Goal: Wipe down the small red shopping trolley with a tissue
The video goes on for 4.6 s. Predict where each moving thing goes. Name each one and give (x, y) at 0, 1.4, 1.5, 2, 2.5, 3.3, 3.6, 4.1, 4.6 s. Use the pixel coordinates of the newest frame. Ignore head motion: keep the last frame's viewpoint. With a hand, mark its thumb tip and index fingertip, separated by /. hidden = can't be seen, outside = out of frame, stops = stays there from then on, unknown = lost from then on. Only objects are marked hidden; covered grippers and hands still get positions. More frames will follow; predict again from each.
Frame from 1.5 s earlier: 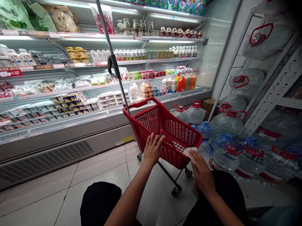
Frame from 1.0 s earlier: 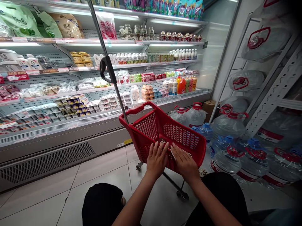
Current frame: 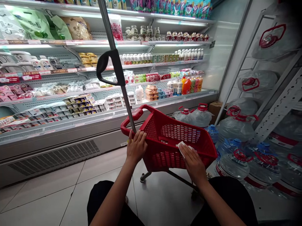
small red shopping trolley: (170, 139) (168, 142) (167, 140) (162, 136) (162, 137) (157, 132) (161, 135) (168, 130) (167, 128)
white tissue: (182, 147) (149, 144) (149, 143) (157, 132) (153, 133) (160, 131) (178, 126) (162, 122) (162, 122)
left hand: (145, 140)/(149, 132) (145, 148)/(148, 136) (145, 145)/(148, 135) (139, 140)/(143, 130) (146, 145)/(148, 131) (158, 135)/(153, 122) (154, 135)/(156, 123) (157, 136)/(156, 118) (158, 139)/(159, 121)
right hand: (186, 157)/(180, 146) (150, 147)/(145, 139) (151, 144)/(145, 137) (159, 138)/(156, 131) (151, 145)/(149, 133) (159, 133)/(158, 126) (177, 136)/(173, 125) (159, 131)/(154, 122) (160, 130)/(155, 123)

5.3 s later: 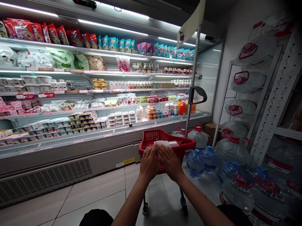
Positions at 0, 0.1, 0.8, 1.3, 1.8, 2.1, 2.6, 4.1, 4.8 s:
small red shopping trolley: (165, 149) (165, 149) (164, 149) (166, 148) (164, 149) (163, 149) (161, 149) (168, 158) (171, 158)
white tissue: (161, 144) (172, 145) (188, 140) (174, 140) (173, 143) (182, 138) (175, 141) (193, 148) (180, 165)
left hand: (156, 159)/(157, 142) (155, 160)/(156, 143) (158, 160)/(161, 143) (158, 159)/(163, 145) (165, 156)/(167, 144) (159, 154)/(160, 144) (161, 156)/(164, 143) (163, 180)/(169, 163) (159, 178)/(169, 166)
right hand: (161, 159)/(156, 148) (172, 157)/(167, 147) (190, 143)/(183, 138) (176, 148)/(170, 141) (171, 156)/(170, 145) (181, 146)/(178, 137) (176, 147)/(170, 141) (190, 158)/(185, 149) (179, 171)/(173, 163)

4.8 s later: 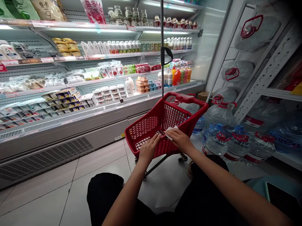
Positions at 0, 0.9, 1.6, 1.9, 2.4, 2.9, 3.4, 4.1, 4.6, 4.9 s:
small red shopping trolley: (163, 127) (163, 128) (163, 129) (161, 127) (157, 126) (153, 129) stops
white tissue: (171, 132) (184, 122) (176, 127) (173, 125) (170, 127) (157, 139) (162, 133) (168, 124) (175, 120) (161, 132)
left hand: (151, 145)/(161, 134) (148, 146)/(159, 134) (155, 155)/(154, 141) (156, 150)/(157, 138) (159, 153)/(156, 139) (157, 149)/(150, 137) (153, 150)/(156, 140) (152, 151)/(155, 140) (154, 152)/(156, 140) (150, 153)/(151, 141)
right hand: (170, 137)/(164, 131) (186, 129)/(178, 122) (178, 134)/(171, 126) (172, 132)/(166, 124) (173, 134)/(166, 127) (163, 148)/(153, 142) (163, 140)/(158, 133) (172, 132)/(163, 125) (177, 128)/(168, 121) (165, 140)/(156, 135)

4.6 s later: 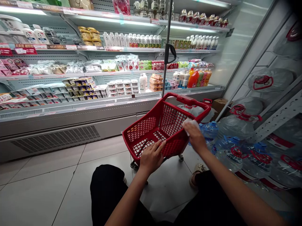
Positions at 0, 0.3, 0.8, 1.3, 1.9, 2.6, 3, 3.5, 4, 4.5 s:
white tissue: (190, 124) (172, 134) (168, 137) (177, 131) (172, 136) (172, 133) (173, 132) (190, 123) (181, 127) (165, 137)
left hand: (162, 154)/(166, 142) (157, 154)/(161, 142) (157, 151)/(160, 141) (156, 146)/(158, 146) (157, 146)/(159, 145) (155, 147)/(158, 145) (156, 148)/(160, 145) (155, 148)/(160, 146) (156, 149)/(154, 151) (157, 150)/(154, 152)
right hand: (191, 133)/(182, 124) (176, 143)/(167, 137) (171, 147)/(162, 138) (178, 142)/(170, 132) (175, 145)/(165, 136) (182, 142)/(171, 133) (179, 141)/(170, 130) (195, 132)/(187, 121) (187, 136)/(177, 126) (175, 146)/(163, 138)

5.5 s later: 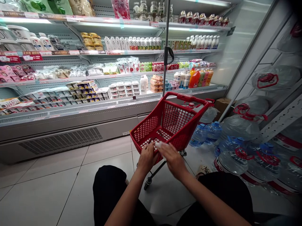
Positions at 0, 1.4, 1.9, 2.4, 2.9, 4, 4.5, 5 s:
white tissue: (159, 145) (179, 124) (161, 144) (166, 141) (175, 139) (182, 145) (175, 149) (170, 147)
left hand: (156, 152)/(157, 146) (154, 154)/(152, 152) (157, 157)/(155, 154) (157, 153)/(154, 152) (159, 155)/(152, 151) (166, 155)/(163, 155) (167, 157)/(166, 155) (166, 152)/(165, 154)
right hand: (170, 156)/(157, 146) (183, 132)/(176, 122) (171, 155)/(159, 145) (173, 154)/(162, 141) (180, 148)/(173, 138) (184, 157)/(181, 145) (176, 160)/(170, 149) (170, 158)/(166, 147)

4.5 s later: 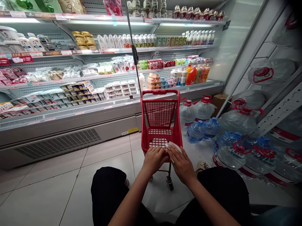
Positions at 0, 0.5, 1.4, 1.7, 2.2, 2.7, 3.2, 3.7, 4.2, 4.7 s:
white tissue: (172, 147) (167, 145) (185, 145) (181, 144) (190, 141) (184, 147) (182, 148) (193, 146) (201, 145) (181, 135)
left hand: (165, 155)/(164, 153) (163, 151)/(163, 152) (164, 151)/(161, 153) (169, 152)/(166, 153) (173, 156)/(169, 156) (177, 163)/(176, 155) (179, 155)/(177, 147) (174, 145)/(175, 135) (166, 140)/(169, 133) (171, 145)/(174, 132)
right hand: (173, 158)/(167, 147) (167, 157)/(162, 145) (187, 155)/(182, 144) (179, 155)/(176, 143) (193, 150)/(189, 139) (186, 159)/(181, 147) (182, 159)/(179, 147) (192, 155)/(189, 142) (200, 155)/(199, 143) (179, 145)/(178, 133)

